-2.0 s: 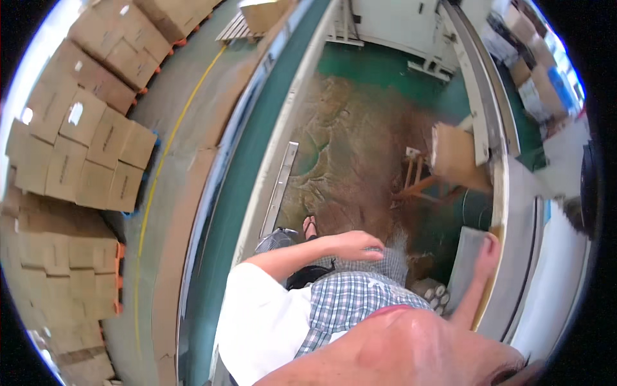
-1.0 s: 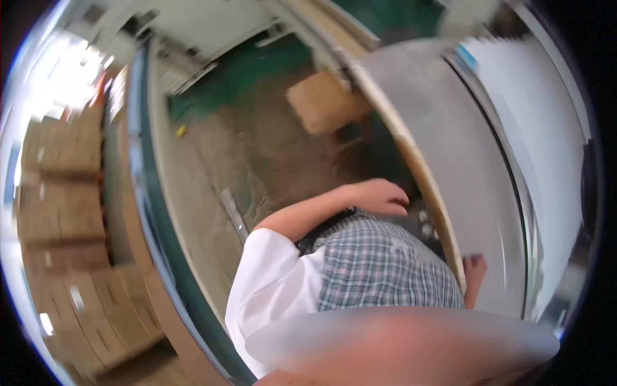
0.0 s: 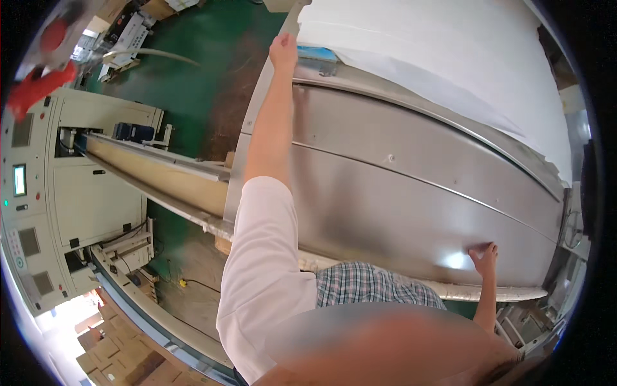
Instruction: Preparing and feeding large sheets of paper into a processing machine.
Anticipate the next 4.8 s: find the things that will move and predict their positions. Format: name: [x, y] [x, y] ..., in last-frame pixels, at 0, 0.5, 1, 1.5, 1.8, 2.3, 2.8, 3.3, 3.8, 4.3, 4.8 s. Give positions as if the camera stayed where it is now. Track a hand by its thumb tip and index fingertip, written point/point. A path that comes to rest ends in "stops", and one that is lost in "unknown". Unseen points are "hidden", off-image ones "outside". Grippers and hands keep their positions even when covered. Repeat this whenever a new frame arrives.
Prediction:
long bundle of white paper sheets: [448, 82] [448, 82] [434, 66] [437, 85] [449, 87] [476, 106] [511, 127] [519, 126] [525, 151] [463, 243] [444, 250]
left hand: [290, 37]/[287, 37] [283, 22]/[292, 24] [289, 26]/[294, 29] [379, 53]/[368, 37] [387, 79]/[392, 47] [361, 84]/[361, 45] [330, 78]/[332, 49] [313, 69]/[324, 46] [318, 47]/[327, 22] [294, 215]/[302, 190] [274, 214]/[282, 192]
right hand: [471, 253]/[493, 242] [470, 259]/[493, 245] [470, 257]/[494, 246] [469, 255]/[493, 243] [486, 187]/[493, 176] [442, 83]/[446, 70] [548, 176]/[547, 149] [560, 175]/[564, 164] [572, 204]/[580, 192] [544, 269]/[550, 258] [541, 268]/[542, 255]

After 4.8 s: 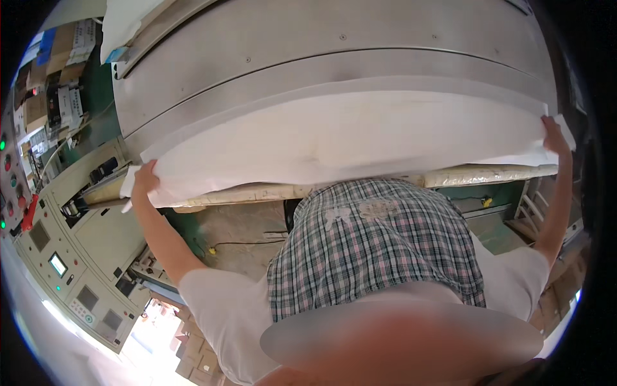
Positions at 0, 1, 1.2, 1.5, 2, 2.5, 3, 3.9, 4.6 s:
long bundle of white paper sheets: [352, 132] [186, 271] [111, 336] [133, 217] [101, 308] [292, 209] hidden hidden [245, 312]
left hand: [154, 179]/[155, 160] [287, 147]/[287, 135] [199, 147]/[189, 137] [135, 166]/[129, 163] [173, 117]/[173, 122] [152, 149]/[149, 149] [184, 135]/[174, 131] [204, 130]/[190, 126] [194, 157]/[175, 152]
right hand: [547, 134]/[542, 114] [389, 112]/[377, 95] [357, 111]/[339, 97] [294, 130]/[272, 119] [318, 121]/[304, 105] [410, 97]/[399, 73] [542, 100]/[548, 93] [540, 71]/[540, 73] [504, 72]/[501, 61]

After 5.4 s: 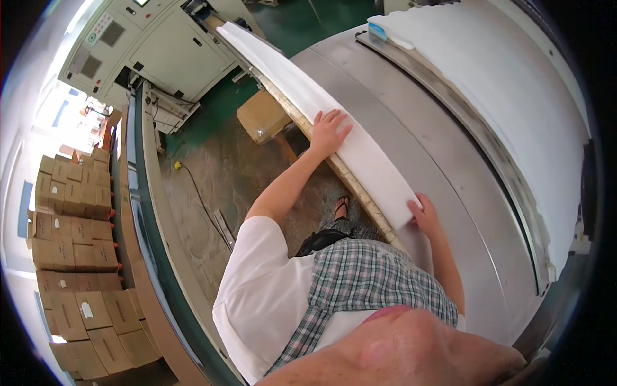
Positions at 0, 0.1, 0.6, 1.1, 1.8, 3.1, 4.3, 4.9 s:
long bundle of white paper sheets: [313, 101] [321, 98] [308, 67] [255, 11] [255, 11] [255, 11] hidden hidden
left hand: [348, 127]/[345, 116] [349, 126]/[346, 118] [341, 124]/[339, 119] [337, 130]/[333, 129] [341, 134]/[337, 135] stops
right hand: [409, 207]/[411, 199] [404, 204]/[406, 194] [435, 246]/[438, 236] [417, 253]/[422, 241] [424, 252]/[427, 238] [425, 253]/[429, 239] [425, 253]/[430, 239] [437, 241]/[447, 233]

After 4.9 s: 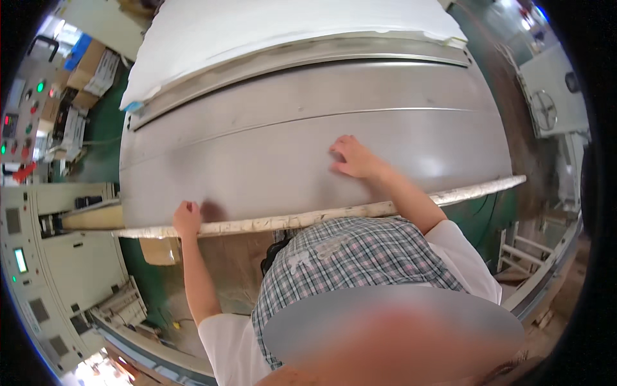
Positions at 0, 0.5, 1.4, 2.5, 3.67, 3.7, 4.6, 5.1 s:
left hand: [193, 202]/[192, 204] [193, 204]/[191, 207] [191, 202]/[189, 207] [192, 204]/[190, 208] [197, 202]/[196, 205] [197, 202]/[196, 205] [157, 174]/[162, 172] [128, 112]/[142, 114]
right hand: [336, 165]/[335, 149] [328, 165]/[328, 151] [324, 173]/[324, 159] [325, 178]/[324, 165] [334, 163]/[333, 152] [334, 163]/[333, 151] [336, 137]/[353, 118] [338, 128]/[356, 123]

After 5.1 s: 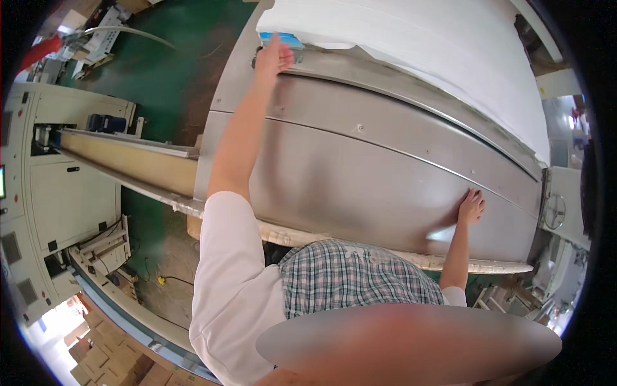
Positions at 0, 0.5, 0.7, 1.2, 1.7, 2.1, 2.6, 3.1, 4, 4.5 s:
long bundle of white paper sheets: [424, 58] [416, 52] [414, 55] [408, 62] [408, 62] [404, 59] [404, 60] [399, 58] [414, 75] [418, 82]
left hand: [276, 36]/[289, 49] [275, 36]/[279, 39] [269, 44]/[273, 42] [261, 52]/[260, 51] [253, 37]/[252, 47] [264, 52]/[261, 59] [255, 32]/[253, 30] [259, 16]/[263, 18] [356, 62]/[357, 34] [344, 76]/[347, 43]

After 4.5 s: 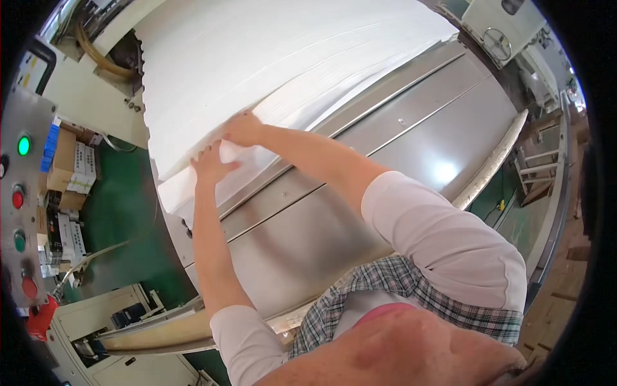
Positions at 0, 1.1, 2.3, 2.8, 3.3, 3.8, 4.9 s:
long bundle of white paper sheets: [294, 106] [349, 85] [404, 187] [407, 209] [391, 189] [380, 168] [347, 183]
left hand: [238, 167]/[218, 140] [203, 191]/[191, 166] [246, 294]/[228, 281] [253, 315]/[240, 293] [248, 251]/[250, 242] [436, 185]/[440, 172] [239, 227]/[234, 231]
right hand: [228, 135]/[232, 129] [445, 40]/[437, 29] [504, 101]/[500, 89] [505, 111]/[498, 103] [485, 89]/[479, 90] [450, 138]/[443, 127] [393, 188]/[385, 184]

